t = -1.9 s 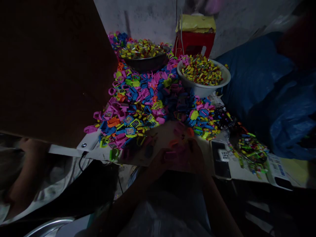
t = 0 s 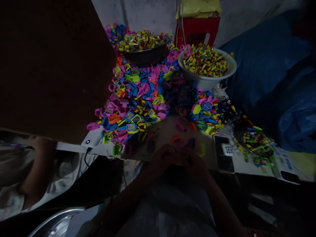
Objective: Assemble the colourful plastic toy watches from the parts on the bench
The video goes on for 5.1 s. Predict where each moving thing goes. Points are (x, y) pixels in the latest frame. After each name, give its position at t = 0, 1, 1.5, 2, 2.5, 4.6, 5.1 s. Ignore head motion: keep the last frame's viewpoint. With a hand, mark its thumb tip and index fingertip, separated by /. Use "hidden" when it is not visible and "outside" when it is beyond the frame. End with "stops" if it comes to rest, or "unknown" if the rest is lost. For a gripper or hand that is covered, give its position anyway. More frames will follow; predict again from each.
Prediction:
pink plastic watch case: (174, 155) (171, 152) (174, 161) (174, 160) (169, 163) hidden hidden
left hand: (178, 156)/(177, 153) (176, 158)/(170, 148) (184, 173)/(179, 154) (184, 173)/(179, 154) (178, 171)/(176, 164) unknown
right hand: (179, 157)/(178, 157) (180, 167)/(175, 159) (185, 164)/(185, 159) (183, 168)/(180, 165) (179, 173)/(179, 175) unknown

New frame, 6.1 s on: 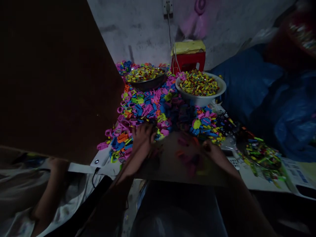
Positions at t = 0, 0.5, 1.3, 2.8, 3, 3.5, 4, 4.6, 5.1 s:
orange plastic watch case: (181, 153) (186, 158) (176, 168) (142, 138) (134, 126) (142, 127) stops
pink plastic watch case: hidden hidden hidden (188, 160) (188, 160) (187, 162) (184, 163) (186, 168) (182, 169)
left hand: (157, 135)/(156, 127) (186, 164)/(188, 162) (182, 174)/(178, 164) (150, 139)/(146, 134) (140, 126)/(135, 120) (186, 159)/(186, 158) (189, 168)/(184, 158) (189, 178)/(186, 160) (189, 178)/(183, 161)
right hand: (202, 148)/(202, 148) (200, 162)/(198, 158) (191, 176)/(188, 173) (197, 160)/(198, 151) (205, 149)/(202, 148) (190, 140)/(187, 138) (196, 174)/(193, 163) (198, 173)/(196, 168) (194, 182)/(190, 176)

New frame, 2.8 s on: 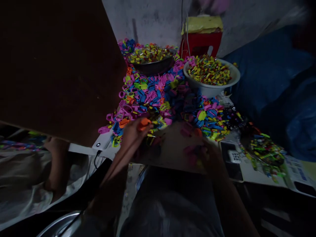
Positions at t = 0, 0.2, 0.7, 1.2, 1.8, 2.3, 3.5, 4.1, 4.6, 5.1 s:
orange plastic watch case: (144, 124) (135, 111) (146, 113) stops
pink plastic watch case: (189, 150) (189, 150) (188, 151) (186, 153) (188, 157) (184, 157) (183, 165) hidden hidden hidden
left hand: (152, 126)/(148, 120) (142, 112)/(136, 105) (187, 149)/(187, 148) (191, 157)/(186, 147) (191, 167)/(188, 149) (192, 167)/(186, 151) (191, 175)/(188, 163) (138, 108)/(131, 100) unknown
right hand: (198, 150)/(200, 141) (207, 141)/(204, 139) (193, 131)/(190, 128) (197, 163)/(194, 153) (200, 163)/(198, 157) (195, 170)/(191, 165) (192, 175)/(189, 176) (223, 141)/(220, 137) (213, 141)/(210, 139) (218, 146)/(218, 139)

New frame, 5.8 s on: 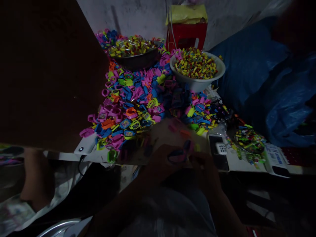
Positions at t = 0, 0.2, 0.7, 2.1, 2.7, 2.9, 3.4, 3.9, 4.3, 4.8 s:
pink and blue watch case: (177, 157) (175, 159) (170, 166) hidden hidden hidden hidden hidden hidden hidden
orange plastic watch case: (185, 133) (185, 133) (185, 133) hidden (180, 153) (179, 153) (171, 157) (125, 110) (136, 107) (136, 107)
left hand: (185, 164)/(182, 150) (184, 167)/(181, 151) (181, 174)/(179, 167) (188, 135)/(187, 132) (184, 159)/(182, 145) (184, 158)/(182, 145) (182, 164)/(179, 156) (133, 111)/(128, 104) (164, 124)/(166, 119) unknown
right hand: (193, 160)/(190, 155) (189, 163)/(185, 161) (178, 177)/(175, 173) (202, 140)/(198, 137) (191, 157)/(188, 150) (192, 157)/(190, 152) (180, 164)/(182, 165) (201, 145)/(201, 140) (210, 132)/(210, 126) (206, 138)/(206, 135)

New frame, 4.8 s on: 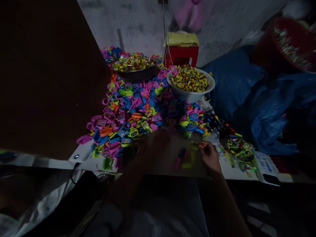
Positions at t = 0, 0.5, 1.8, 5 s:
pink plastic watch case: (168, 140) (169, 145) (162, 149) hidden
right hand: (200, 146)/(200, 144) (193, 149)/(193, 145) (189, 140)/(182, 135) (187, 153)/(186, 151)

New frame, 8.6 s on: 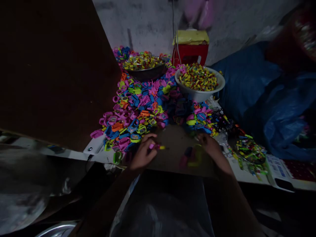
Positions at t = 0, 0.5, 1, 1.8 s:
left hand: (157, 146)/(156, 150) (129, 110)/(123, 103) (198, 118)/(196, 114) (189, 162)/(177, 147)
right hand: (198, 139)/(197, 137) (199, 135)/(201, 134) (208, 137)/(208, 132) (196, 158)/(195, 155)

